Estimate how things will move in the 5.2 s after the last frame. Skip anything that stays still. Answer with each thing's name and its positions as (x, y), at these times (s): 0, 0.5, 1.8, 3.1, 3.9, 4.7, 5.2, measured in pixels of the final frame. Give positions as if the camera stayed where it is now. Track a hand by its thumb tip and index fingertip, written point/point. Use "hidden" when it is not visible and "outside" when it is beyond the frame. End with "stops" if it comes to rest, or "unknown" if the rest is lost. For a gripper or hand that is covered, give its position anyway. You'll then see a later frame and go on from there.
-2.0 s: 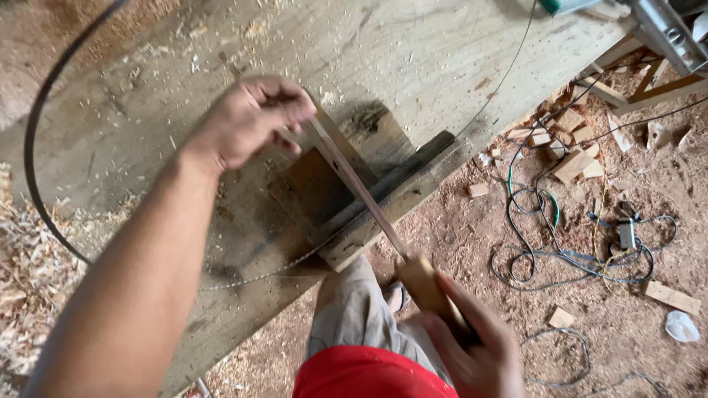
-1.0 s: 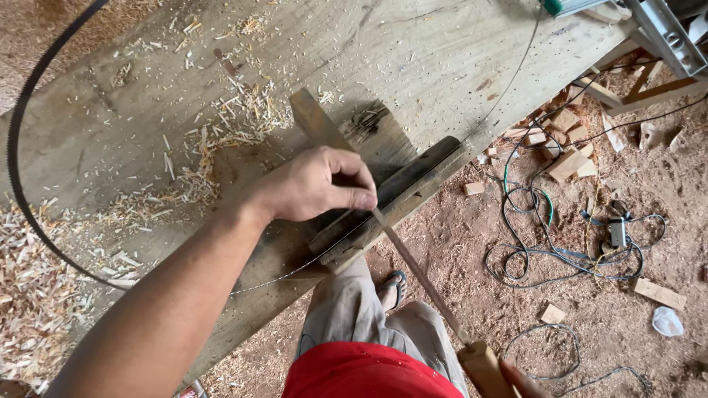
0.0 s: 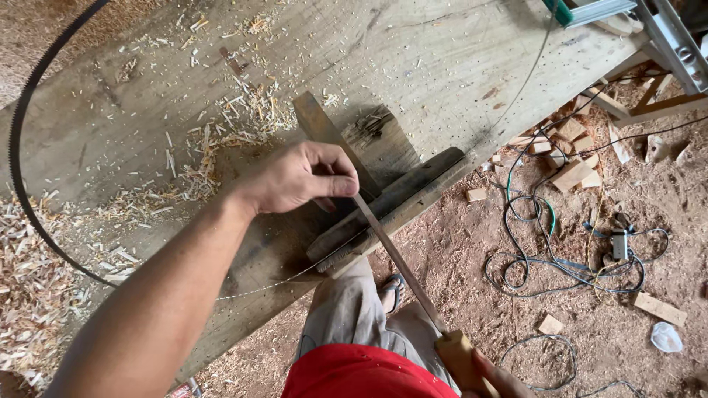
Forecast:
metal file with wooden handle: (420, 295) (428, 281) (425, 294) (433, 267) (423, 260) (441, 278) (384, 203)
left hand: (353, 192)/(356, 190) (351, 171)/(352, 172) (358, 190)/(355, 190) (371, 162)/(368, 166) (344, 146)/(348, 144) (369, 173)/(370, 176) (314, 96)/(317, 104)
right hand: (460, 384)/(469, 353) (479, 383)/(495, 344) (465, 368)/(478, 334) (483, 363)/(498, 324) (479, 363)/(490, 326) (488, 367)/(501, 330) (441, 307)/(451, 269)

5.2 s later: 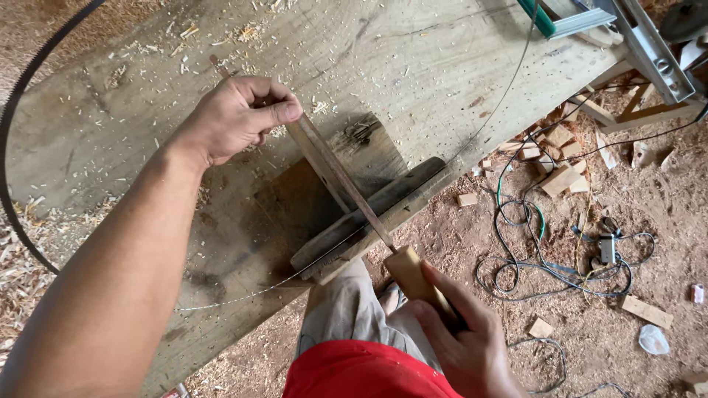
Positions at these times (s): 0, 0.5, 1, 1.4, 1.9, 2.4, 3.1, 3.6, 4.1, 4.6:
metal file with wooden handle: (368, 212) (399, 264) (433, 298) (376, 214) (405, 264) (438, 292) (441, 295) (388, 201) (414, 257) (444, 297)
left hand: (299, 108)/(302, 115) (340, 167)/(339, 173) (367, 199)/(367, 200) (306, 113)/(308, 116) (344, 168)/(345, 175) (374, 190)/(375, 190) (375, 193)/(374, 194) (314, 90)/(315, 95) (359, 159)/(359, 162) (378, 192)/(376, 191)
right hand: (424, 316)/(434, 277) (443, 340)/(454, 305) (476, 384)/(490, 351) (432, 318)/(442, 279) (452, 353)/(466, 316) (483, 381)/(495, 348) (486, 387)/(500, 351) (439, 305)/(447, 268) (461, 346)/(474, 311) (488, 373)/(501, 339)

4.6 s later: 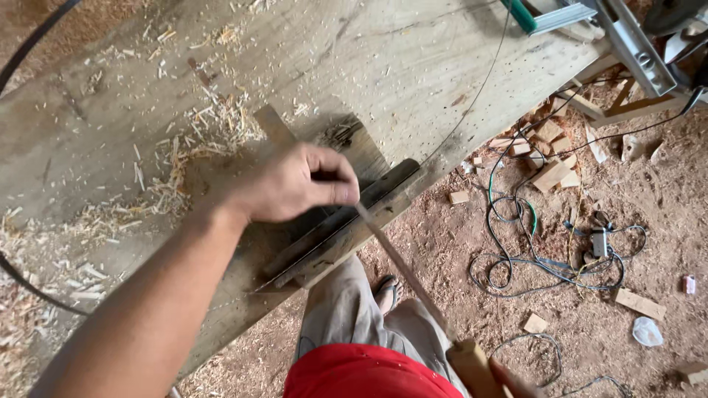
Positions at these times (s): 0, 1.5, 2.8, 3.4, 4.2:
metal file with wooden handle: (425, 301) (424, 281) (408, 244) (373, 205) (390, 208)
left hand: (353, 197)/(352, 197) (353, 177)/(351, 182) (335, 135)/(336, 140) (305, 102)/(307, 107) (317, 98)/(317, 102)
right hand: (473, 375)/(486, 340) (474, 371)/(487, 335) (463, 354)/(476, 316) (426, 308)/(436, 273) (449, 315)/(461, 278)

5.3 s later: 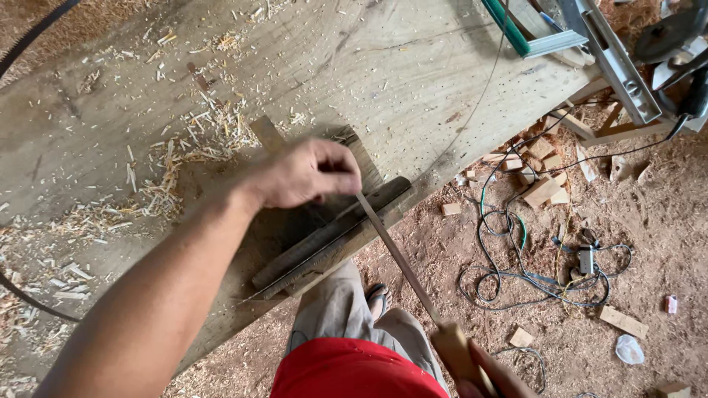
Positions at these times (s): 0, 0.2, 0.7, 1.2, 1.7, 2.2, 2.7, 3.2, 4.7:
metal file with wooden handle: (414, 283) (370, 211) (414, 278) (431, 285) (379, 206) (402, 251) (434, 286) (400, 213) (398, 207)
left hand: (358, 188)/(356, 189) (309, 110)/(309, 114) (354, 182)/(353, 183) (367, 183)/(366, 186) (317, 110)/(317, 115) (344, 156)/(343, 158) (369, 190)/(366, 192) (329, 99)/(330, 104) (332, 101)/(330, 106)
right hand: (460, 365)/(470, 332) (422, 308)/(433, 273) (465, 369)/(476, 337) (480, 383)/(492, 351) (434, 314)/(445, 279) (450, 344)/(461, 310) (484, 372)/(493, 340) (456, 330)/(468, 295) (453, 311)/(463, 277)

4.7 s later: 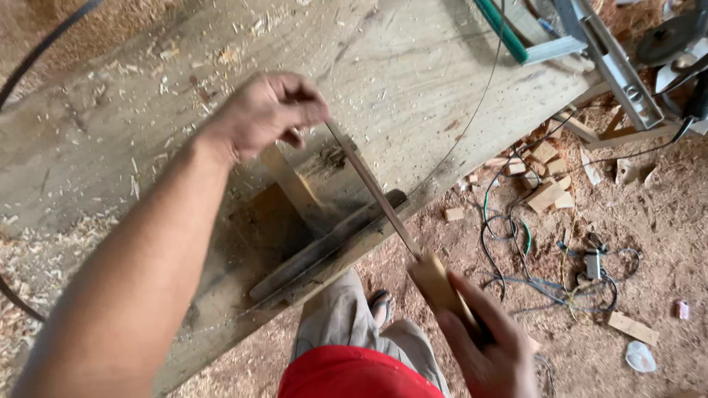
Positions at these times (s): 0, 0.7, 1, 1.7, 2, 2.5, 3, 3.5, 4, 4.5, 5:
metal file with wooden handle: (393, 218) (378, 203) (438, 285) (423, 252) (433, 287) (427, 244) (385, 203) (435, 284) (433, 252) (391, 201) (436, 273)
left hand: (325, 115)/(324, 119) (314, 105)/(315, 109) (374, 194)/(370, 193) (351, 148)/(348, 153) (370, 190)/(367, 191) (355, 142)/(352, 147) (323, 105)/(322, 109) (374, 187)/(371, 187) (362, 143)/(359, 150) (327, 100)/(326, 102) (375, 179)/(370, 181)
right hand: (450, 321)/(459, 286) (430, 304)/(441, 269) (482, 368)/(489, 336) (480, 353)/(485, 315) (471, 360)/(477, 324) (492, 356)/(498, 319) (437, 299)/(445, 261) (481, 371)/(493, 335) (491, 355)/(502, 318) (442, 298)/(452, 263) (477, 352)/(486, 318)

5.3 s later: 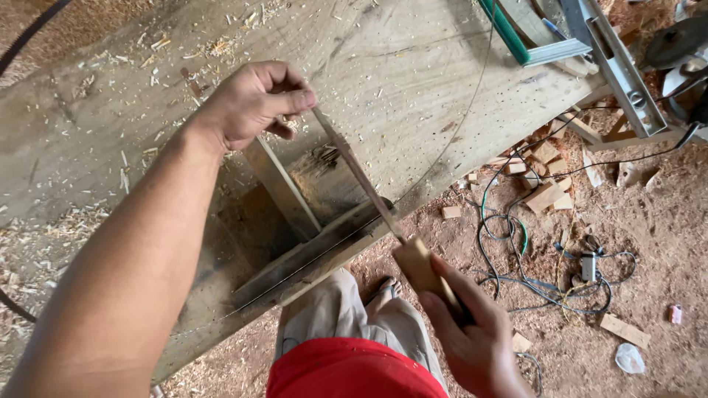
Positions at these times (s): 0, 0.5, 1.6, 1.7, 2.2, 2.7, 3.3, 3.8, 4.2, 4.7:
metal file with wooden handle: (378, 205) (418, 272) (389, 209) (415, 243) (387, 224) (568, 199) (439, 98) (429, 107) (438, 117) (438, 117)
left hand: (311, 104)/(310, 107) (359, 177)/(352, 181) (307, 93)/(307, 100) (334, 137)/(336, 139) (316, 122)/(318, 128) (236, 85)/(246, 84) (188, 291)/(181, 287) (200, 332)/(185, 321) (213, 351)/(183, 321) (217, 331)/(202, 324)
right hand: (434, 311)/(443, 276) (471, 372)/(481, 340) (448, 313)/(457, 277) (473, 352)/(486, 313) (438, 323)/(448, 289) (525, 274)/(557, 255) (459, 155)/(473, 128) (454, 159)/(468, 126) (495, 87)/(511, 41) (526, 87)/(529, 74)

